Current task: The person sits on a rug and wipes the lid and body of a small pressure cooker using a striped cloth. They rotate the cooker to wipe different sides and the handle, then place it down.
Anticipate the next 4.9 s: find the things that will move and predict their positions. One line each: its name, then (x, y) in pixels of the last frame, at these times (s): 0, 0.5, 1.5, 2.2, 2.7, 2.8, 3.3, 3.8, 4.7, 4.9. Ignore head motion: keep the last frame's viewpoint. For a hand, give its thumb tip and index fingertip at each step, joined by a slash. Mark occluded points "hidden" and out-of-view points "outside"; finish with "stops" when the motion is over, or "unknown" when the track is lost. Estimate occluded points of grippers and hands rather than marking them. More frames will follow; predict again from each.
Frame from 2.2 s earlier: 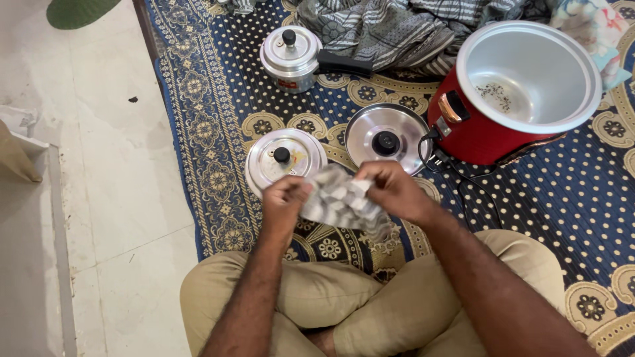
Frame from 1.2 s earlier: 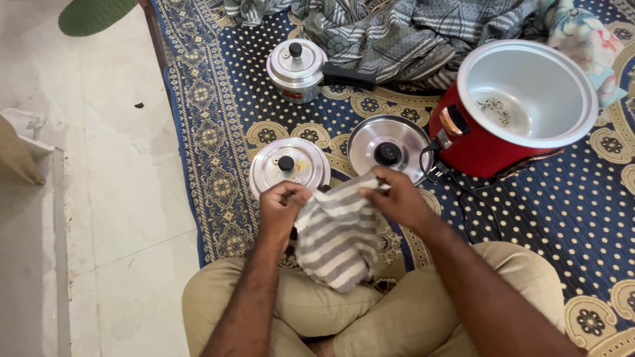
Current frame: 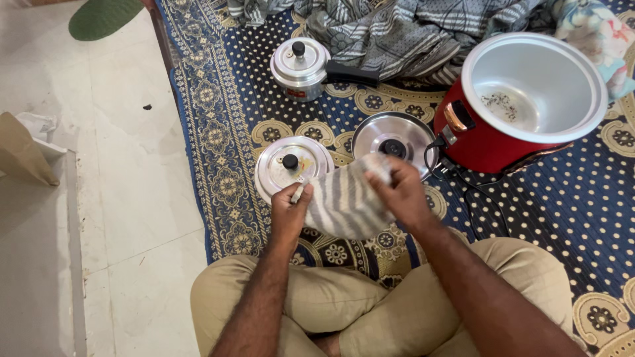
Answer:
grey and white striped cloth: (345, 200) (335, 206) (336, 189) (319, 199) (321, 190) (328, 193) (338, 198) (336, 204) (347, 223) (337, 214)
left hand: (310, 186)/(314, 187) (290, 179)/(293, 178) (306, 186)/(318, 192) (298, 186)/(306, 173) (293, 181)/(297, 168) (298, 181)/(301, 168) (315, 195)/(289, 159) (311, 193)/(305, 192) (341, 220)/(333, 206) (336, 221)/(328, 203)
right hand: (369, 175)/(367, 172) (362, 177)/(363, 183) (357, 171)/(349, 177) (342, 187)/(347, 164) (345, 194)/(334, 189) (351, 184)/(340, 180) (353, 200)/(339, 185) (357, 183)/(349, 171) (336, 212)/(338, 199) (338, 216)/(333, 196)

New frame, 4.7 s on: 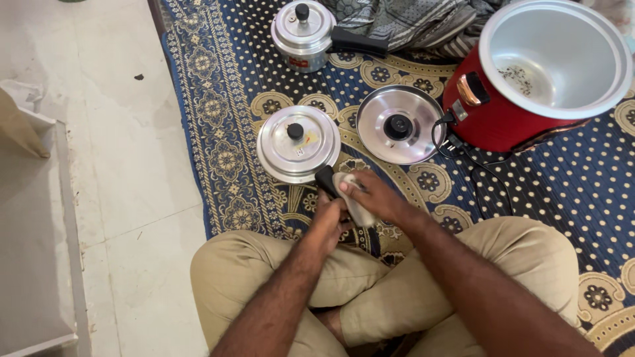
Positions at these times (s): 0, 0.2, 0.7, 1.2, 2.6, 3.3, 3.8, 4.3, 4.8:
grey and white striped cloth: (353, 200) (343, 190) (347, 223) (359, 171) (328, 195) (322, 178) (361, 162) (335, 192) (347, 190)
small pressure cooker with yellow-stained lid: (298, 143) (298, 138) (303, 135) (314, 138) (319, 147) stops
left hand: (347, 197)/(338, 182) (342, 198)/(333, 179) (335, 188)/(327, 180) (289, 205)/(293, 183) (293, 188)/(278, 159) (291, 187)/(281, 168) (292, 186)/(281, 169) (291, 185)/(281, 169) (293, 185)/(285, 165)
right hand: (342, 188)/(344, 176) (344, 193)/(339, 172) (354, 234)/(344, 214) (358, 185)/(358, 158) (332, 211)/(320, 184) (335, 192)/(316, 173) (359, 166)/(361, 146) (337, 212)/(338, 181) (359, 201)/(345, 185)

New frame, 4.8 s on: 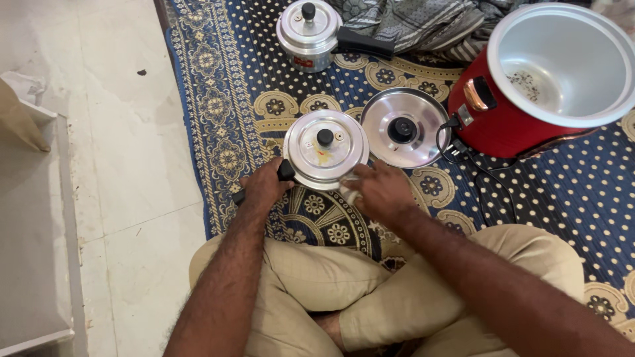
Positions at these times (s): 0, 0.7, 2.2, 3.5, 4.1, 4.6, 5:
grey and white striped cloth: (349, 191) (350, 171) (333, 193) (354, 220) (364, 188) (343, 164) (342, 166)
small pressure cooker with yellow-stained lid: (325, 149) (326, 159) (322, 176) (324, 177) (327, 183) stops
left hand: (295, 186)/(287, 166) (282, 170)/(274, 145) (300, 164)/(294, 142) (312, 172)/(296, 139) (313, 175)/(301, 143) (322, 191)/(297, 146) (322, 190)/(293, 151)
right hand: (362, 203)/(347, 186) (355, 190)/(341, 170) (345, 208)/(327, 192) (363, 214)/(357, 198) (369, 199)/(366, 172) (353, 167)/(339, 156) (349, 170)/(336, 159)

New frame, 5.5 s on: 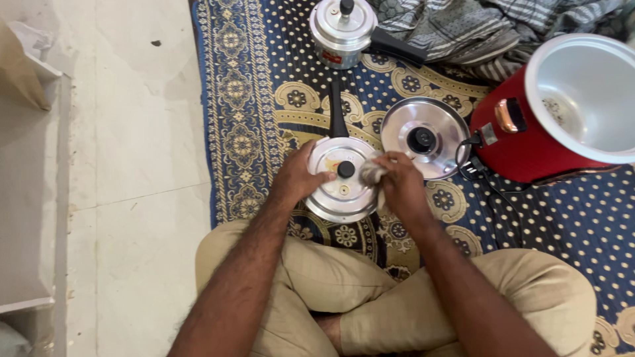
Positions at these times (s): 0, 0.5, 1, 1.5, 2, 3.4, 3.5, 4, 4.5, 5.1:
grey and white striped cloth: (373, 177) (379, 160) (379, 186) (354, 217) (362, 206) (365, 195) (377, 181) (408, 164) (382, 158) (380, 167)
small pressure cooker with yellow-stained lid: (343, 178) (343, 175) (338, 173) (339, 173) (329, 174) (323, 175) (322, 174) (320, 176) (320, 175) (325, 177)
left hand: (334, 179)/(320, 145) (332, 172)/(315, 142) (327, 168)/(314, 140) (325, 166)/(311, 138) (315, 163)/(301, 136) (309, 150)/(300, 135) (308, 146)/(297, 135) (306, 146)/(294, 135) (307, 147)/(296, 135) (306, 155)/(292, 138)
right hand: (379, 172)/(370, 161) (385, 155)/(380, 141) (384, 185)/(380, 174) (362, 209)/(366, 202) (369, 200)/(369, 187) (365, 190)/(368, 181) (383, 184)/(386, 173) (405, 164)/(405, 155) (391, 173)/(377, 158) (382, 174)/(377, 163)

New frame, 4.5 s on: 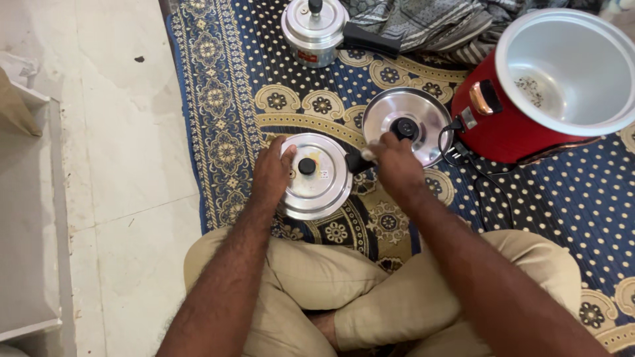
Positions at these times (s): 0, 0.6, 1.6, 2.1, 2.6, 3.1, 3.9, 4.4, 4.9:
grey and white striped cloth: (370, 154) (369, 163) (333, 163) (350, 179) (352, 187) (353, 151) (361, 177) (370, 169) (347, 181)
small pressure cooker with yellow-stained lid: (311, 176) (316, 177) (316, 178) (335, 172) (334, 174) (339, 173) (344, 172) (352, 162) (353, 163)
left hand: (295, 149)/(283, 138) (295, 156)/(280, 140) (299, 158)/(293, 141) (313, 161)/(291, 144) (313, 168)/(317, 137) (336, 204)/(310, 162) (323, 207)/(324, 175) (355, 199)/(342, 178) (338, 201)/(322, 135)
right hand: (380, 168)/(365, 154) (371, 170)/(366, 159) (334, 171)/(330, 156) (355, 185)/(353, 168) (352, 182)/(350, 164) (358, 153)/(351, 142) (368, 179)/(362, 166) (380, 171)/(372, 156) (353, 193)/(345, 178)

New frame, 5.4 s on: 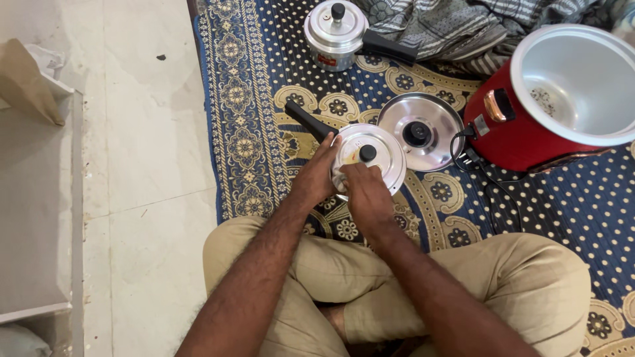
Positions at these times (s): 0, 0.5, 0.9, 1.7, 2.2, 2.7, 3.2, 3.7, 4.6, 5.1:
grey and white striped cloth: (340, 178) (348, 189) (360, 194) (377, 185) (339, 183) (335, 180) (349, 190) (326, 170) (378, 177) (377, 163)
small pressure cooker with yellow-stained lid: (366, 162) (365, 162) (364, 163) (358, 160) (358, 160) (361, 161) (362, 163) (360, 159) (346, 169) (343, 166)
left hand: (346, 189)/(335, 133) (341, 194)/(332, 137) (341, 199)/(327, 144) (345, 200)/(315, 148) (332, 199)/(313, 147) (321, 188)/(315, 145) (339, 204)/(321, 144) (319, 186)/(319, 147) (297, 186)/(299, 178) (318, 205)/(305, 154)
right hand: (347, 183)/(341, 166) (359, 195)/(350, 176) (374, 202)/(359, 184) (390, 192)/(376, 177) (346, 196)/(336, 171) (347, 193)/(337, 174) (363, 201)/(350, 181) (345, 188)/(324, 162) (380, 188)/(382, 161) (382, 167)/(386, 147)

